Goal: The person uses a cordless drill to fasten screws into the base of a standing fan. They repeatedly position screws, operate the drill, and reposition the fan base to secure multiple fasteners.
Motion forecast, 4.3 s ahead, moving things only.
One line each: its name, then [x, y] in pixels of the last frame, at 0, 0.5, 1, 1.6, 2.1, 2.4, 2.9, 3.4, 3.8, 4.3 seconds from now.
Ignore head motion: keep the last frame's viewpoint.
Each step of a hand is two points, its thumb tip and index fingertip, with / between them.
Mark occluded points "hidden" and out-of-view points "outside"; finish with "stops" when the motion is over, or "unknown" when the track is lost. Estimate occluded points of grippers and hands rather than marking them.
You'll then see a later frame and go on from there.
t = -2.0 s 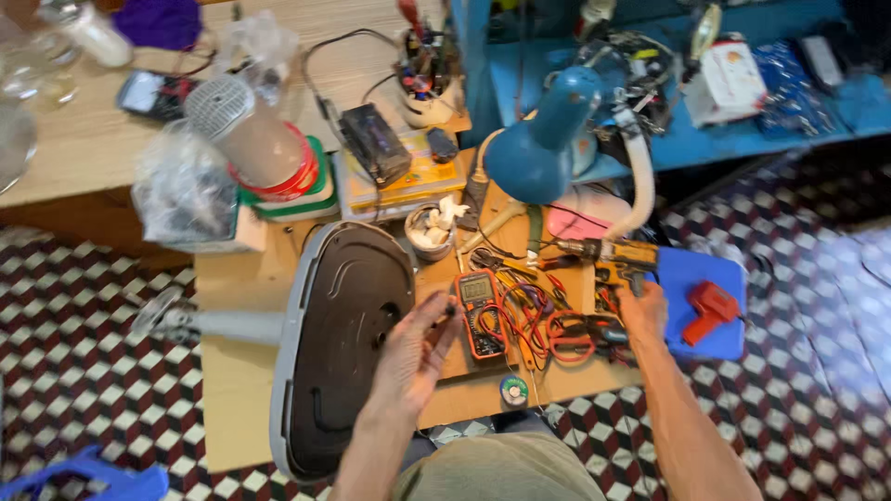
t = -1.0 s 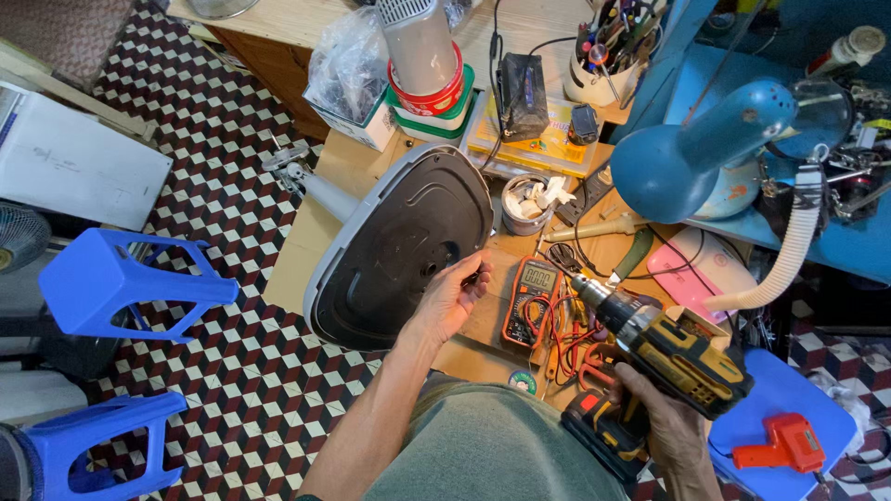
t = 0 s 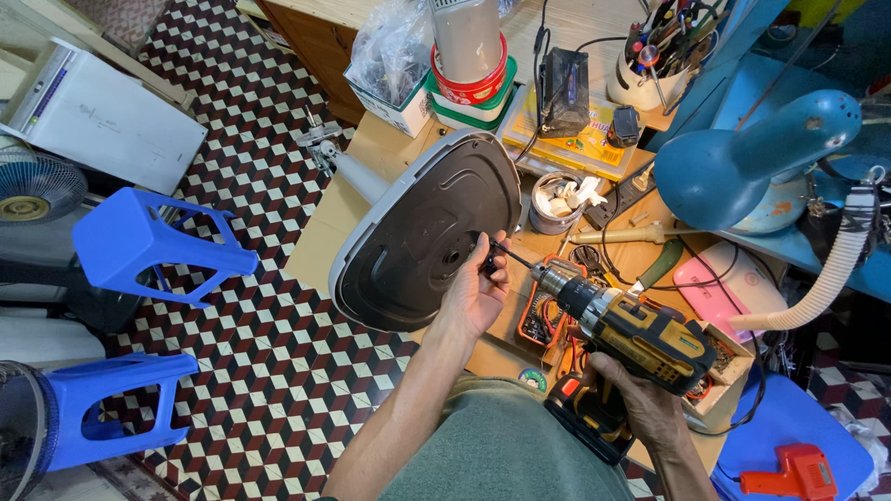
yellow and black cordless drill: [629, 345] [625, 352] [623, 355] [604, 283] [589, 272] [588, 269] [586, 268] [590, 258] stops
gray fan stand with black-bottomed base: [425, 231] [425, 231] [425, 231] [425, 231] [443, 235] [446, 235] [444, 232] [439, 237] [435, 241] [432, 242]
screw with black rubber foot: [491, 244] [497, 245] [502, 245] [502, 159] [483, 152] [483, 153] [479, 151] [476, 153] stops
left hand: [481, 236]/[498, 238] [486, 236]/[500, 239] [492, 235]/[506, 235] [456, 182]/[474, 194] [460, 158]/[435, 143] [460, 159]/[436, 155] [462, 159]/[438, 156] [462, 165]/[439, 158] stops
right hand: [594, 359]/[595, 357] [590, 366]/[595, 357] [587, 371]/[595, 357] [582, 284]/[571, 270] [557, 268]/[540, 258] [555, 264]/[541, 254] [559, 262]/[551, 248] [554, 263]/[550, 261] [559, 261]/[553, 263] [549, 267]/[545, 260]

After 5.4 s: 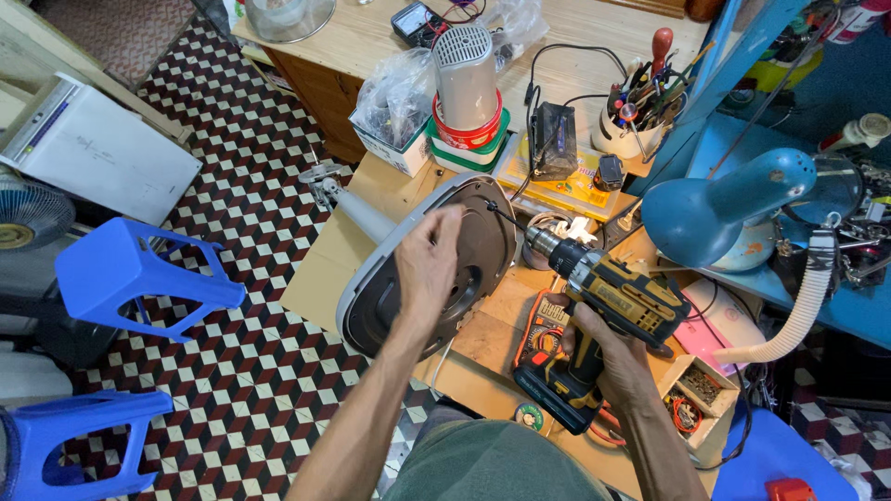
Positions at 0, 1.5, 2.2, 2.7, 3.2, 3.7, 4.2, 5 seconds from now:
yellow and black cordless drill: [610, 306] [574, 449] [498, 438] [486, 430] [479, 421] [467, 421] [481, 419] [592, 379]
screw with black rubber foot: [491, 206] [453, 314] [370, 313] [364, 314] [365, 308] [365, 313] [365, 313] [356, 304]
left hand: [455, 218]/[457, 214] [377, 328]/[336, 322] [373, 318]/[342, 318] [375, 318]/[343, 323] [377, 318]/[343, 321] [377, 323]/[346, 315] [376, 324]/[347, 319] [369, 321]/[338, 313]
right hand: [580, 310]/[567, 300] [536, 451]/[531, 438] [462, 453]/[454, 424] [450, 449]/[444, 421] [445, 442]/[452, 429] [433, 446]/[444, 442] [444, 440]/[444, 416] [593, 393]/[609, 348]

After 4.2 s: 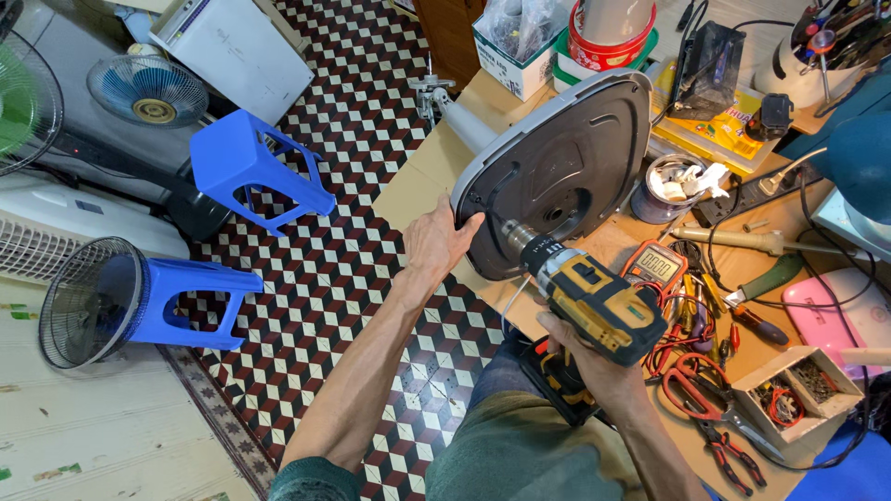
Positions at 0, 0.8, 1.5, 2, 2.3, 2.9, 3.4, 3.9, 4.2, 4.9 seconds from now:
yellow and black cordless drill: [592, 302] [705, 313] [713, 350] [726, 366] stops
left hand: [481, 217]/[452, 210] [478, 209]/[447, 199] [479, 207]/[448, 204] [489, 210]/[461, 207] [482, 213]/[459, 207] [479, 211]/[451, 207] [468, 196]/[459, 201] [468, 191]/[462, 200] stops
right hand: [545, 321]/[544, 304] [695, 333]/[727, 288] [721, 379]/[726, 319] [500, 221]/[518, 196] [478, 205]/[495, 191] [508, 208]/[505, 206] [563, 213]/[562, 221] [536, 194]/[547, 191] [512, 151]/[518, 164] [517, 156]/[527, 166]

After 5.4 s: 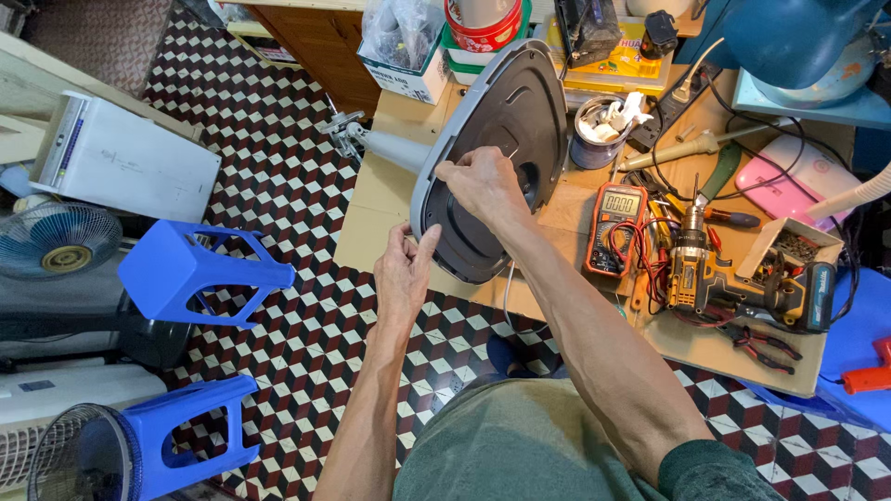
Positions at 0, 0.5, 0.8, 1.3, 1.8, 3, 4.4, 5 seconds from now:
gray fan stand with black-bottomed base: [491, 156] [489, 163] [492, 158] [492, 160] [491, 160] [486, 167] [505, 150] [513, 157]
left hand: [434, 232]/[419, 230] [436, 229]/[416, 238] [437, 228]/[416, 235] [437, 228]/[416, 234] [434, 231]/[415, 233] [428, 240]/[411, 240] [547, 193]/[552, 174] [534, 71]/[505, 61]
right hand: [442, 170]/[455, 177] [521, 261]/[517, 261] [487, 252]/[487, 242] [450, 225]/[450, 213] [436, 220]/[442, 214] [431, 211]/[442, 227] [603, 187]/[589, 187] [559, 75]/[562, 66]

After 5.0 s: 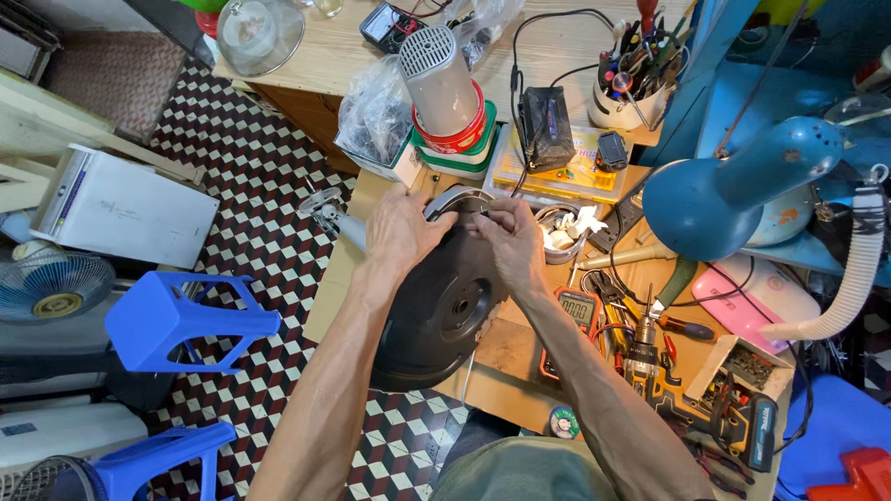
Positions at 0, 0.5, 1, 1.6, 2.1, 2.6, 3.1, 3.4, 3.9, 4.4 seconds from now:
gray fan stand with black-bottomed base: [440, 289] [434, 290] [432, 290] [431, 291] [431, 294] [434, 296] [433, 297] [429, 300] [442, 314] [429, 276]
left hand: [454, 217]/[429, 203] [452, 216]/[429, 212] [452, 216]/[429, 212] [451, 218]/[431, 211] [452, 221]/[433, 213] [451, 220]/[432, 211] [449, 220]/[429, 214] [444, 222]/[424, 213] [362, 223]/[379, 226] [425, 199]/[427, 197]
right hand: [482, 217]/[488, 205] [465, 212]/[470, 201] [461, 208]/[466, 202] [470, 194]/[472, 198] [460, 213]/[464, 204] [470, 201]/[474, 213] [475, 208]/[478, 213] [468, 207]/[472, 220] [452, 246]/[449, 285] [324, 259]/[341, 218]

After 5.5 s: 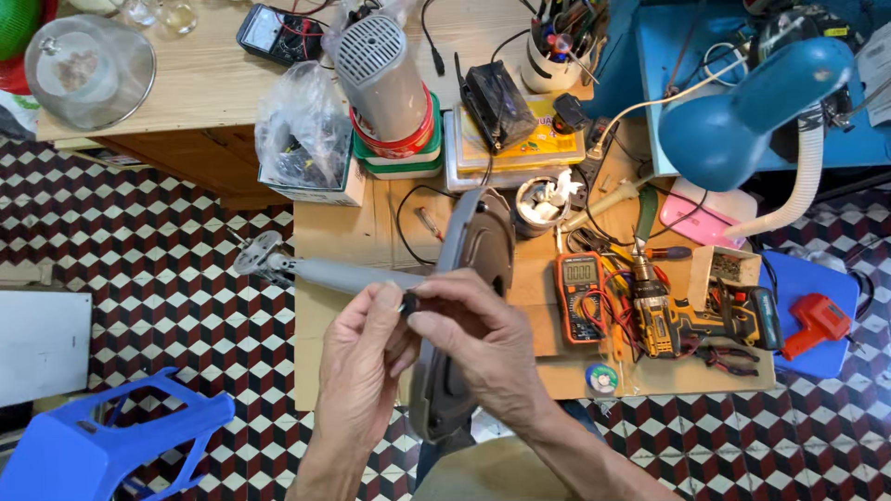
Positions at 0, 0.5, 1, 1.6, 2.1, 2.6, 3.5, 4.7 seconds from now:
yellow and black cordless drill: [682, 320] [682, 320] [682, 320] [682, 320] [682, 320] [682, 320] [682, 320] [698, 354]
gray fan stand with black-bottomed base: [459, 313] [459, 313] [459, 313] [476, 336] [472, 338] [475, 339] [469, 332] [473, 315]
screw with black rubber foot: [409, 301] [525, 331] [503, 401] [482, 395] [478, 393] [477, 394] [474, 400] hidden
left hand: [384, 288]/[402, 307] [521, 380]/[527, 371] [473, 464]/[476, 454] [490, 420]/[480, 417] [488, 419]/[479, 418] [487, 419]/[482, 419] [491, 419]/[483, 421] [488, 411]/[474, 411]
right hand: [424, 324]/[418, 294] [557, 337]/[548, 330] [523, 411]/[524, 407] [497, 410]/[499, 407] [493, 407]/[494, 405] [494, 408]/[494, 401] [496, 394]/[491, 407] [689, 364]/[689, 319]

